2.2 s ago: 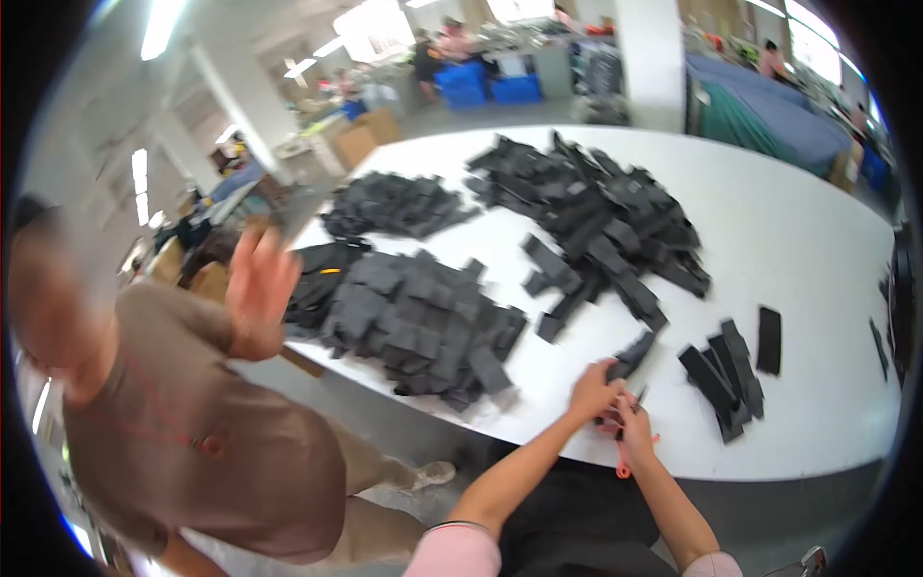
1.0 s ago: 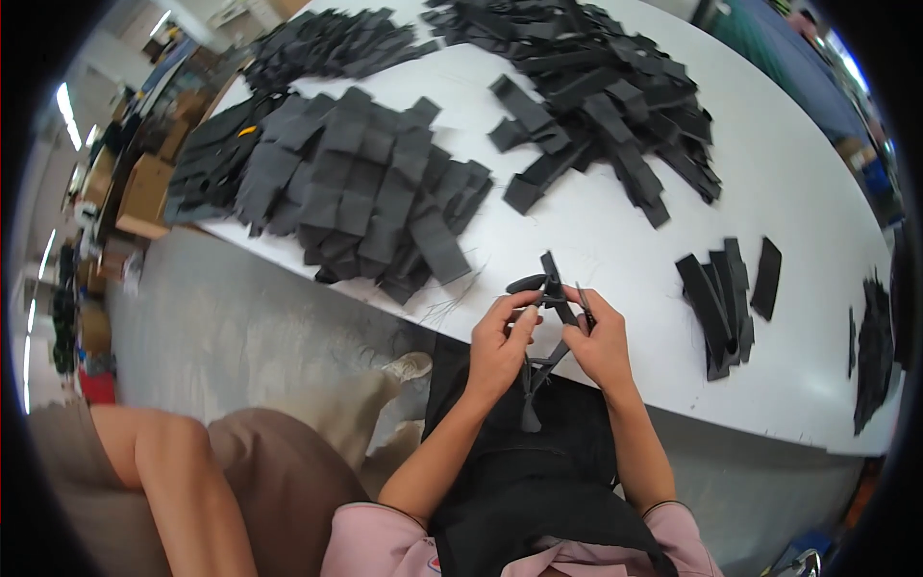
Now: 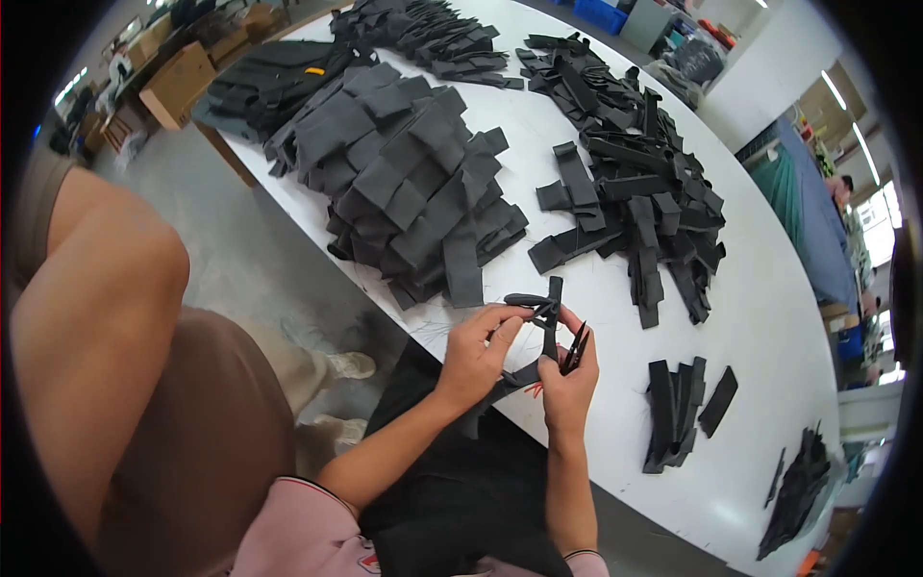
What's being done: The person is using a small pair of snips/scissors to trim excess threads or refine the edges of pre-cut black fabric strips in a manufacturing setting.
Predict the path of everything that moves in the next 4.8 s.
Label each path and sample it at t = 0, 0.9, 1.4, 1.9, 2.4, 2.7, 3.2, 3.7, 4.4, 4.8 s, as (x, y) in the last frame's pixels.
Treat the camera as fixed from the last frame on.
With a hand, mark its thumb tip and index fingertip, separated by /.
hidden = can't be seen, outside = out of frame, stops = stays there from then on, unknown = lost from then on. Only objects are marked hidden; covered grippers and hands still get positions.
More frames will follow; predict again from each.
black sewn fabric strip: (542, 325) (498, 335) (486, 362) (469, 362) (469, 370) (470, 365) (461, 337) (452, 358) (476, 372) (480, 365)
thread snips with orange cord: (575, 349) (582, 367) (567, 371) (529, 381) (516, 371) (540, 375) (539, 382) (496, 360) (510, 384) (527, 372)
left hand: (513, 319)/(524, 310) (478, 299)/(483, 321) (465, 309)/(484, 329) (445, 311)/(470, 328) (446, 315)/(471, 330) (442, 309)/(469, 328) (431, 306)/(456, 314) (436, 327)/(446, 340) (460, 369)/(461, 348) (473, 413)/(467, 367)
right hand: (547, 360)/(557, 315) (552, 358)/(549, 352) (534, 357)/(544, 364) (520, 389)/(534, 356) (509, 373)/(519, 354) (535, 381)/(538, 367) (510, 398)/(540, 363) (487, 374)/(488, 347) (493, 381)/(509, 372) (498, 368)/(511, 368)

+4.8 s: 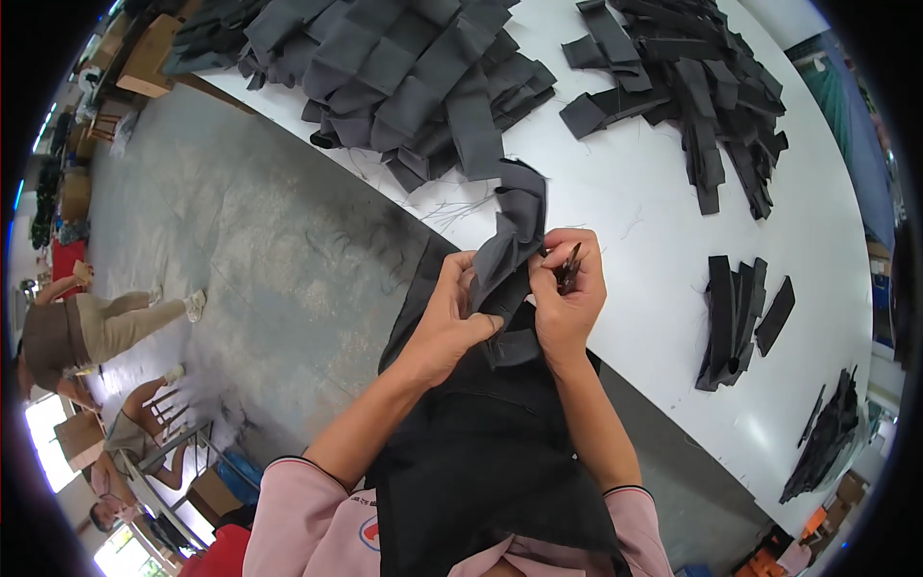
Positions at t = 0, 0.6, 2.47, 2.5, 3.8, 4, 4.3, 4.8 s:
black sewn fabric strip: (509, 260) (464, 223) (443, 260) (446, 264) (449, 262) (455, 266) (455, 270) (435, 260)
thread snips with orange cord: (568, 268) (500, 299) (514, 367) (513, 371) (522, 317) (526, 318) (524, 332) (533, 348)
left hand: (501, 321)/(493, 262) (469, 288)/(442, 225) (385, 260)/(446, 244) (387, 264)/(443, 246) (415, 255)/(452, 238) (425, 257)/(462, 248) (421, 257)/(466, 254) (398, 257)/(444, 249)
right hand: (531, 263)/(548, 263) (509, 314)/(509, 280) (502, 368)/(519, 343) (501, 374)/(516, 352) (512, 333)/(518, 306) (515, 331)/(521, 304) (522, 333)/(530, 316) (522, 355)/(532, 334)

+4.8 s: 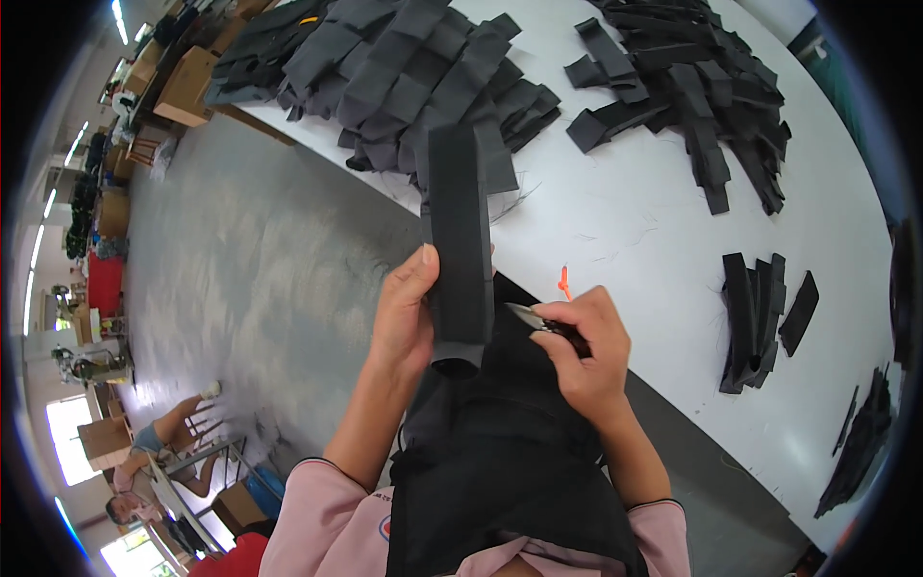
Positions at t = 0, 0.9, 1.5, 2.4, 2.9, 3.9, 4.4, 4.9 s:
black sewn fabric strip: (460, 250) (447, 255) (451, 258) (475, 266) (492, 281) (493, 288) (489, 285) (477, 277)
thread snips with orange cord: (548, 325) (480, 348) (484, 357) (536, 263) (558, 275) (539, 264) (575, 255) (608, 258)
left hand: (428, 245)/(468, 242) (409, 235)/(450, 233) (416, 240)/(455, 241) (441, 258)/(487, 258) (467, 259)/(500, 269) (484, 268)/(508, 279) (467, 258)/(499, 278) (450, 254)/(481, 267)
right hand: (539, 333)/(545, 310) (479, 352)/(481, 332) (483, 356)/(485, 340) (497, 271)/(502, 261) (554, 282)/(566, 255) (535, 270)/(544, 252) (557, 262)/(568, 243) (585, 258)/(580, 257)

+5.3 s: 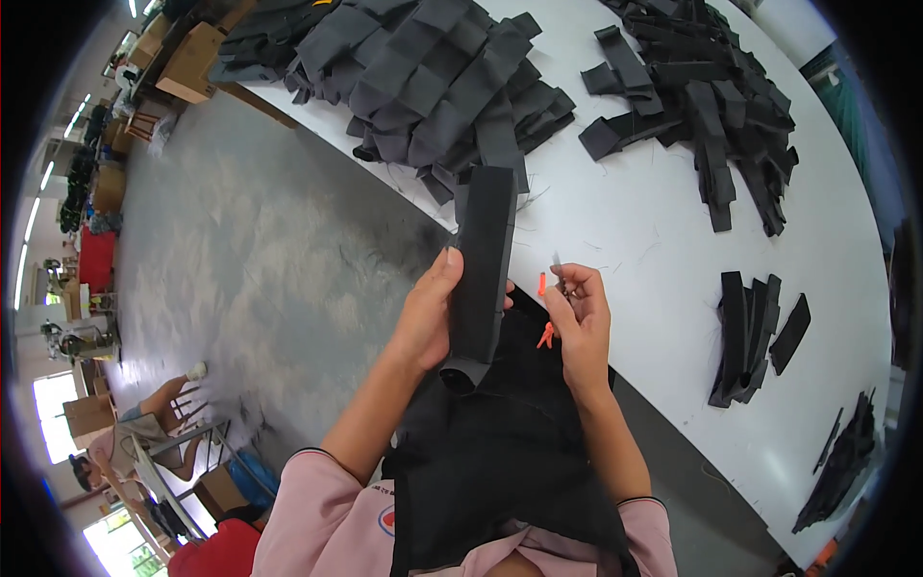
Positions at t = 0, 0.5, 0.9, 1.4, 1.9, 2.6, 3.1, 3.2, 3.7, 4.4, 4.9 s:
black sewn fabric strip: (482, 276) (461, 269) (464, 273) (469, 277) (502, 292) (513, 271) (529, 280) (529, 280) (546, 276) (541, 315) (539, 310)
thread snips with orange cord: (562, 284) (500, 332) (471, 330) (488, 331) (554, 310) (585, 269) (581, 271) (597, 267) (567, 313) (542, 362) (599, 324)
left hand: (456, 247)/(489, 260) (467, 264)/(464, 284) (477, 269)/(470, 290) (475, 270)/(475, 292) (476, 274)/(509, 271) (519, 302)/(521, 249) (527, 318)/(536, 260) (528, 316)/(538, 256) (544, 311)/(533, 229) (536, 304)/(545, 302) (547, 321)/(544, 292)
right hand: (549, 291)/(556, 277) (496, 338)/(501, 314) (480, 336)/(472, 314) (487, 336)/(479, 318) (519, 310)/(529, 287) (577, 272)/(587, 247) (576, 282)/(578, 263) (591, 284)/(596, 267) (543, 305)/(558, 284) (549, 348)/(540, 329) (591, 328)/(605, 304)

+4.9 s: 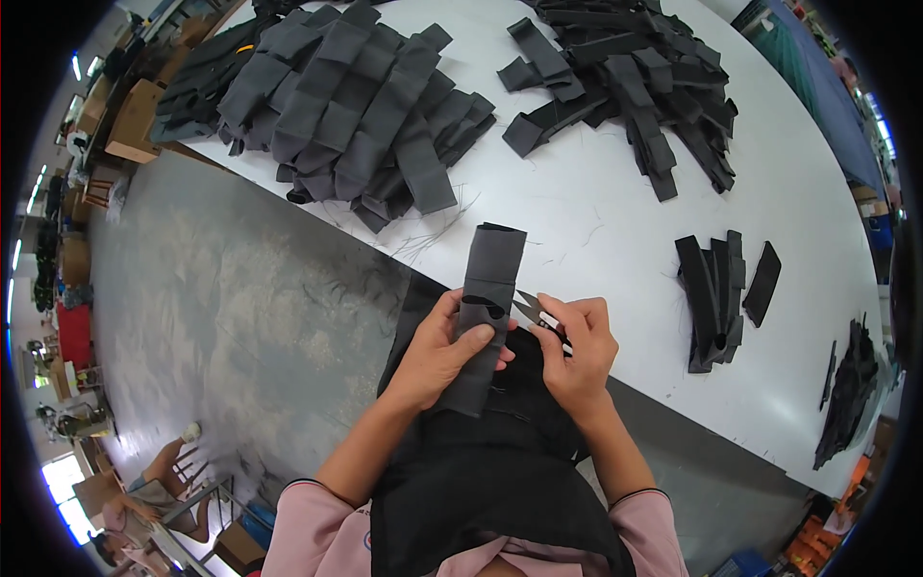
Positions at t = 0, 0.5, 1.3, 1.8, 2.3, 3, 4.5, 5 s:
black sewn fabric strip: (483, 317) (480, 325) (487, 324) (489, 323) (489, 319) (473, 292) (481, 315) (475, 307)
thread snips with orange cord: (545, 319) (540, 317) (506, 308) (514, 313) (524, 296) (506, 331) (491, 342) (500, 346)
left hand: (491, 326)/(486, 298) (487, 332)/(485, 305) (497, 337)/(489, 309) (499, 335)/(490, 308) (498, 327)/(493, 301) (456, 287)/(470, 275) (481, 343)/(480, 295) (479, 337)/(456, 294)
right hand: (539, 324)/(547, 298) (531, 319)/(539, 300) (524, 319)/(510, 286) (532, 324)/(518, 292) (529, 300)/(522, 278) (511, 344)/(509, 317) (503, 349)/(493, 327) (512, 356)/(503, 330)

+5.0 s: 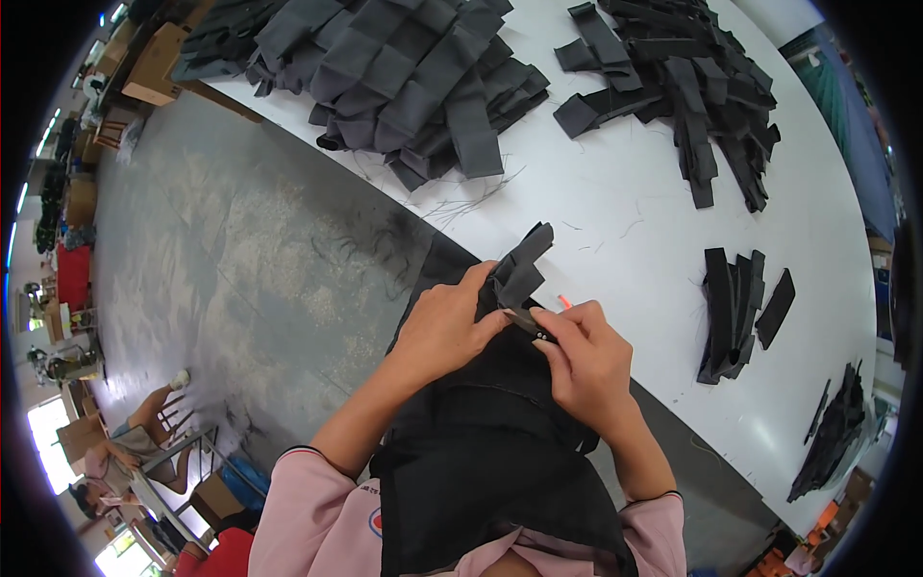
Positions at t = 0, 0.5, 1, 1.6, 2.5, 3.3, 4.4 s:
black sewn fabric strip: (509, 283) (511, 281) (511, 282) (503, 291) (423, 233) (393, 238) (396, 234)
thread snips with orange cord: (535, 327) (531, 325) (542, 331) (564, 294) (520, 320) (478, 331) (478, 323)
left hand: (510, 315)/(489, 267) (504, 317)/(487, 267) (499, 316)/(491, 267) (507, 309)/(511, 280) (422, 220)/(435, 209) (378, 220)/(386, 216) (369, 216)/(382, 209)
right hand: (545, 339)/(543, 311) (545, 336)/(540, 311) (549, 339)/(546, 312) (565, 298)/(568, 274) (504, 328)/(513, 299) (483, 338)/(487, 314) (478, 326)/(485, 305)

